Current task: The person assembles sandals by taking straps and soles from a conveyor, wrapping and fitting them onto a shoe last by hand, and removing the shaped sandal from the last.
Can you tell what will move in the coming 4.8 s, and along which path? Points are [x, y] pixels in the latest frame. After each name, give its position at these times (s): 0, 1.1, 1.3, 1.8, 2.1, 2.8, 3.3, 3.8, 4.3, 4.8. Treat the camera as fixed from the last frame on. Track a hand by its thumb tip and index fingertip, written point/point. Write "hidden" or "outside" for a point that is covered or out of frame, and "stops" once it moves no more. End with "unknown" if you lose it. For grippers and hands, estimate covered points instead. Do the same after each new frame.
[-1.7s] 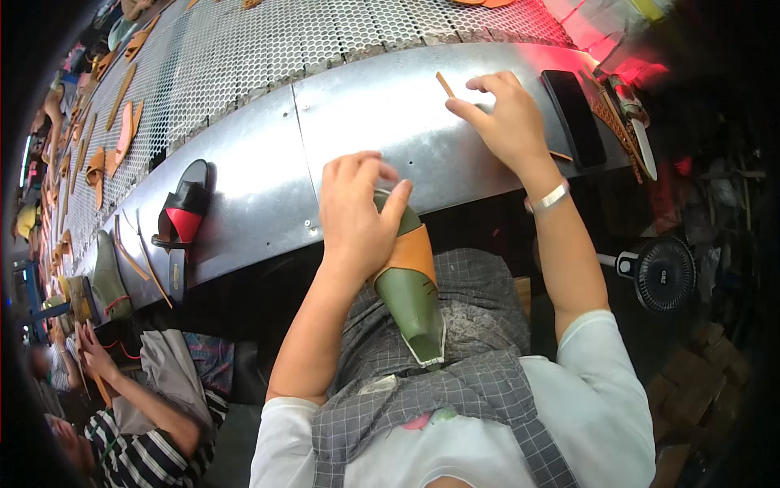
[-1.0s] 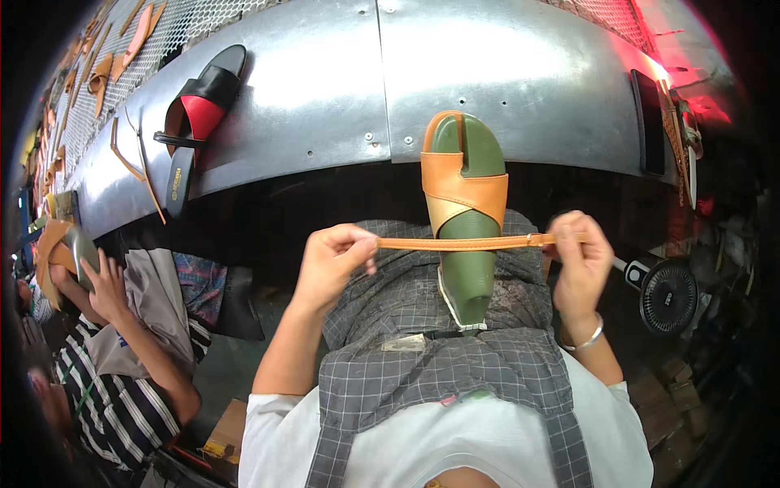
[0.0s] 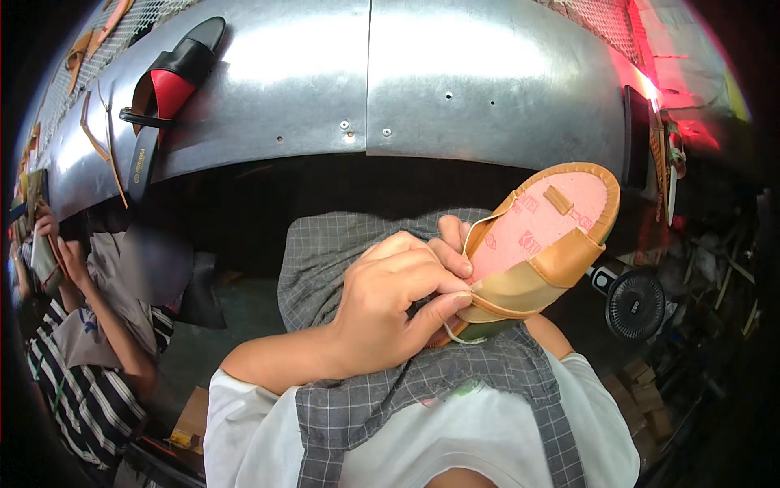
green shoe last: [487, 327] [476, 231] [477, 230] [477, 230] [478, 229] [500, 328] [466, 285] [412, 221] [393, 325] [344, 298]
tan sandal with pink sole: [530, 250] [471, 193] [474, 196] [474, 196] [476, 196] [544, 257] [551, 313] [423, 251] [383, 272] [393, 275]
thin tan strap with buckle: [502, 312] [448, 260] [447, 272] [464, 235] [475, 239] [523, 314] [508, 362] [409, 292] [411, 314] [422, 345]
left hand: [460, 303]/[459, 298] [444, 209]/[487, 200] [349, 169]/[423, 194] [385, 222]/[386, 228] [431, 216]/[425, 222] [481, 309]/[481, 302] [482, 309]/[502, 244] [373, 206]/[386, 115] [264, 220]/[337, 195] [264, 257]/[356, 218]
right hand: [508, 220]/[470, 250] [554, 228]/[539, 248] [551, 220]/[537, 242] [561, 232]/[544, 238] [489, 224]/[463, 216] [505, 223]/[488, 256] [587, 255]/[575, 276] [479, 254]/[471, 270] [453, 287]/[459, 291] [430, 335]/[399, 239]

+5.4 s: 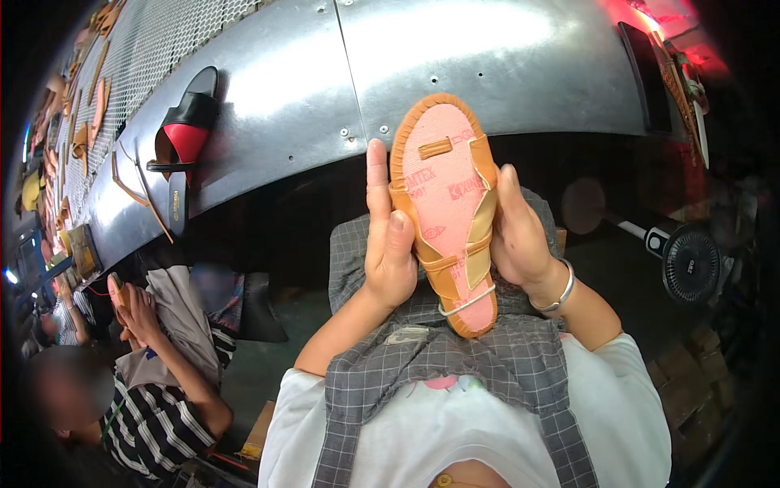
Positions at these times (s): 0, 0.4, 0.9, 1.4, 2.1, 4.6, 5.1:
green shoe last: hidden hidden hidden hidden [490, 181] [606, 53] [606, 53]
tan sandal with pink sole: [446, 210] [443, 218] [445, 212] [452, 221] [485, 238] [148, 24] [148, 24]
thin tan strap with buckle: [448, 260] [446, 260] [451, 250] [460, 257] [494, 259] hidden hidden
left hand: [402, 211]/[377, 144] [426, 210]/[371, 145] [445, 247]/[381, 170] [456, 253]/[389, 174] [520, 281]/[411, 141] [302, 54]/[298, 62] [303, 58]/[300, 63]
right hand: [492, 169]/[448, 156] [472, 177]/[452, 151] [454, 238]/[456, 171] [458, 245]/[452, 195] [479, 314]/[474, 236] unknown

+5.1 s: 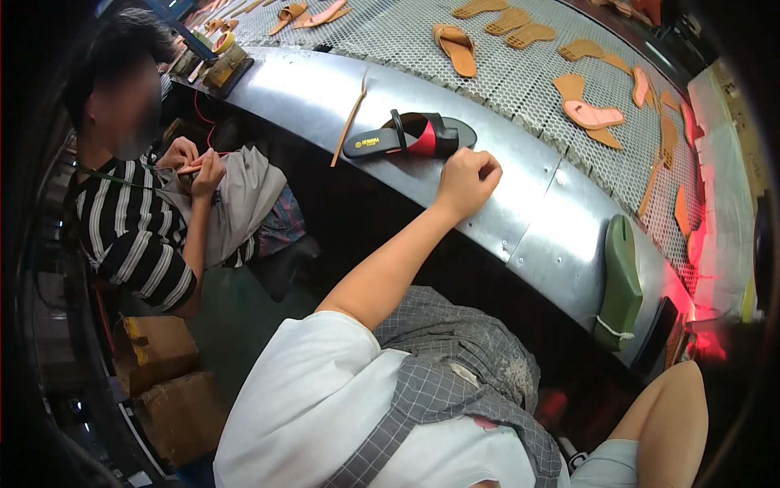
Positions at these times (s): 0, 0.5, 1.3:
left hand: [496, 174]/[491, 173] [501, 181]/[485, 189] [487, 172]/[482, 171]

